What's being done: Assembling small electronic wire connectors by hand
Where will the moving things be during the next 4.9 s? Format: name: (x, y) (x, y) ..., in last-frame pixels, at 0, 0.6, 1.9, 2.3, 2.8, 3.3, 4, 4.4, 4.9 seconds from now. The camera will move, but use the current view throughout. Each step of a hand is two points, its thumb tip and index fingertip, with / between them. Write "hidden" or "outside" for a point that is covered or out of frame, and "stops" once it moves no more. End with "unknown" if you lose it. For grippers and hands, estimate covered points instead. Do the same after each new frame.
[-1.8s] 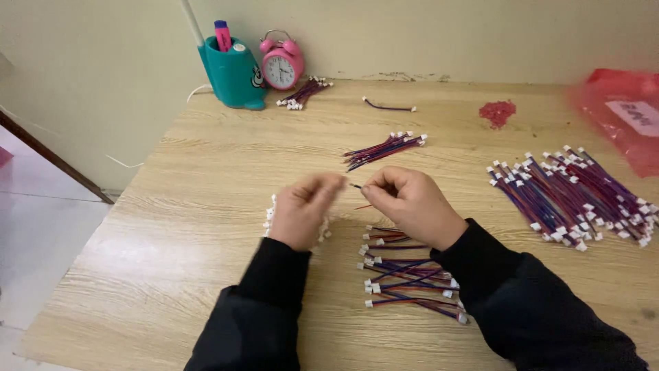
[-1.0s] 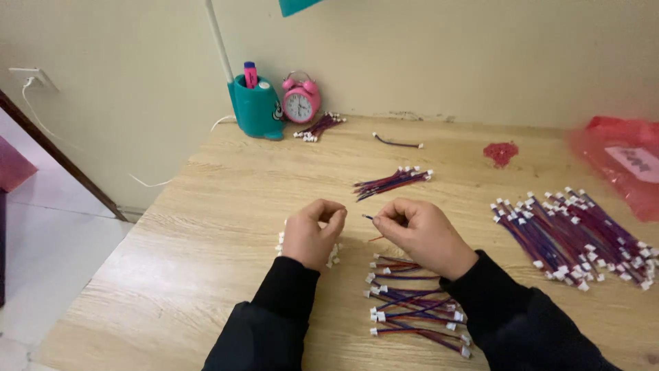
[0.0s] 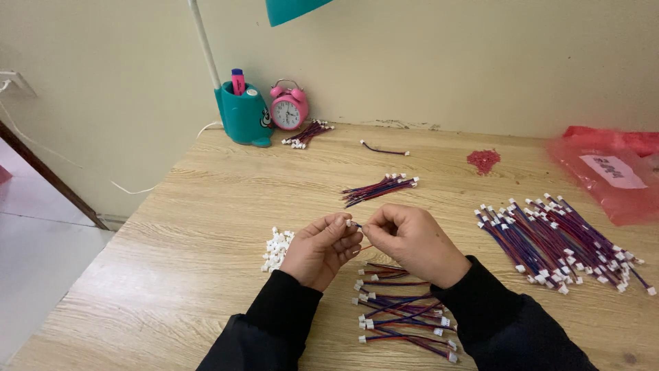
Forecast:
red and blue wire cable: (367, 232) (367, 231) (362, 234) (360, 233) (362, 233) (361, 232) (361, 231) (357, 229) (354, 227)

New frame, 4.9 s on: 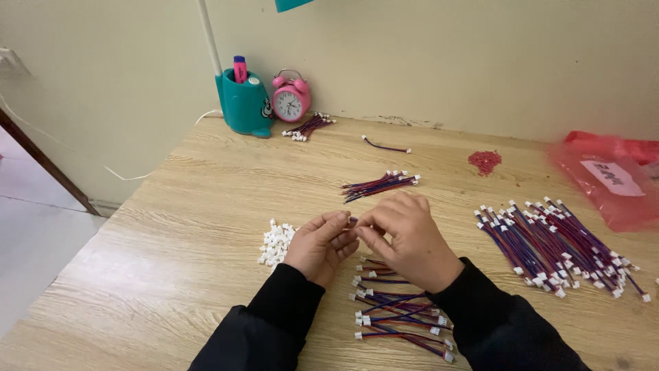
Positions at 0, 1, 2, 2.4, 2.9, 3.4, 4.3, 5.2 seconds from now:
red and blue wire cable: (356, 225) (361, 223) (399, 265) stops
red and blue wire cable: hidden hidden hidden (386, 188) (389, 193) (398, 182) (397, 225) (373, 221)
left hand: (344, 216)/(347, 216) (346, 218)/(345, 213) (371, 243)/(377, 239) (375, 245)/(379, 247) (369, 237)/(373, 232) (361, 226)/(358, 209) (361, 231)/(365, 230) (362, 221)/(364, 217)
right hand: (358, 227)/(362, 231) (366, 224)/(372, 229) (430, 182)/(428, 187) (408, 187)/(411, 178) (415, 200)/(417, 198) (422, 179)/(424, 173) (428, 209)/(435, 191) (382, 223)/(379, 228)

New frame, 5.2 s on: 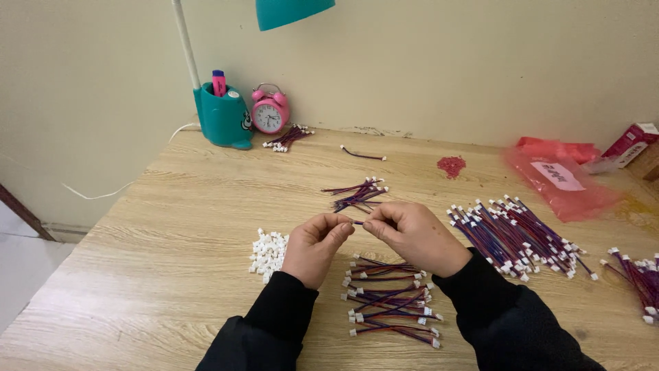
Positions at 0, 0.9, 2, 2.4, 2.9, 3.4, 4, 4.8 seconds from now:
red and blue wire cable: (359, 223) (360, 224) (362, 233) (363, 233) (366, 234) (366, 230) (366, 234) (370, 237)
left hand: (349, 224)/(350, 220) (340, 225)/(341, 221) (326, 226)/(327, 222) (340, 231)/(341, 222) (349, 233)/(351, 230) (341, 230)/(339, 220) (346, 235)/(342, 219) (348, 236)/(347, 221)
right hand: (370, 224)/(366, 228) (365, 225)/(364, 225) (366, 232)/(364, 235) (368, 232)/(372, 240) (366, 231)/(372, 239) (371, 226)/(377, 238) stops

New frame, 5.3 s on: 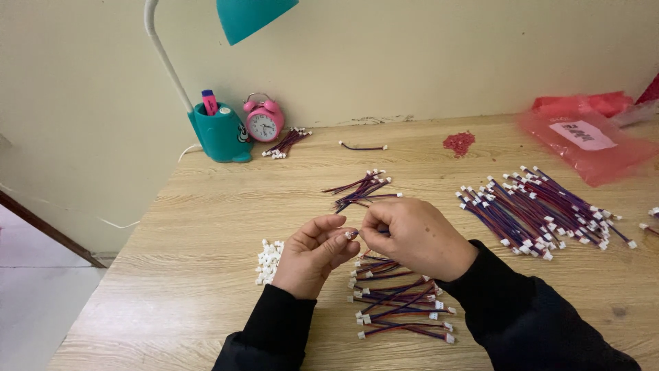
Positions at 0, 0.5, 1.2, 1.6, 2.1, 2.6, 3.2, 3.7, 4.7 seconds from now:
right hand: (361, 234)/(373, 237) (363, 234)/(375, 237) (362, 235)/(375, 238) (361, 232)/(369, 235) (361, 227)/(364, 234) (354, 225)/(361, 235) (356, 226)/(360, 232) (356, 230)/(362, 236) (357, 232)/(364, 236)

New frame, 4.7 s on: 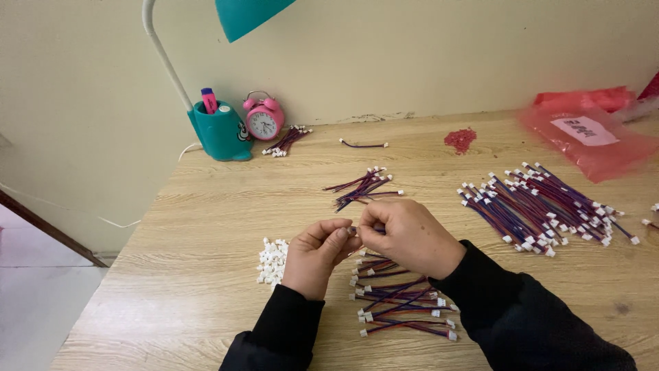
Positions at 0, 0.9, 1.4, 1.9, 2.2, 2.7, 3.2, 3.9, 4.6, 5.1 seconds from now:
red and blue wire cable: (360, 229) (350, 227) (352, 228) (353, 230) (352, 231) (399, 256) stops
red and blue wire cable: (379, 193) (379, 193) (379, 193) (379, 193) (379, 193) (384, 207) (392, 194) (426, 313) (446, 330) (402, 354)
left hand: (343, 232)/(348, 222) (335, 228)/(340, 220) (337, 228)/(342, 221) (338, 230)/(343, 223) (340, 230)/(345, 225) (361, 244)/(365, 245) (343, 231)/(347, 224) (418, 311)/(429, 304) (388, 332)/(389, 344) (389, 342)/(392, 341)
right hand: (357, 230)/(365, 234) (354, 234)/(359, 237) (362, 229)/(368, 230) (362, 229)/(367, 232) (353, 233)/(365, 235) (398, 207)/(405, 203) (416, 188)/(428, 196) (445, 285)/(425, 275) (480, 294)/(489, 310) (398, 341)/(406, 343)

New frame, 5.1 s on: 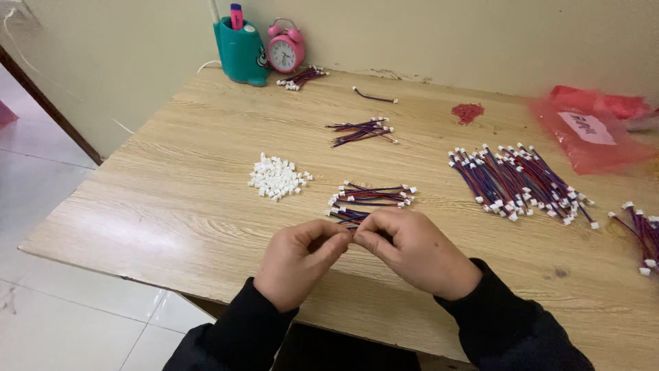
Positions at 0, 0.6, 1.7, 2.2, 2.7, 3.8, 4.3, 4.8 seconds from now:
red and blue wire cable: (352, 234) (344, 234) (362, 214) (365, 211) (357, 245) (355, 253) (359, 253) (360, 256)
small white connector housing: hidden hidden hidden hidden (338, 242) (339, 250) (342, 249) (349, 252)
left hand: (346, 240)/(349, 242) (335, 234)/(339, 236) (314, 177)/(314, 170) (319, 175)/(317, 176) (337, 249)/(338, 236) (334, 254)/(334, 238) (335, 253)/(335, 239) (344, 254)/(346, 242)
right hand: (353, 237)/(360, 243) (351, 233)/(360, 246) (362, 217)/(366, 224) (368, 213)/(369, 221) (361, 244)/(366, 252) (360, 252)/(363, 261) stops

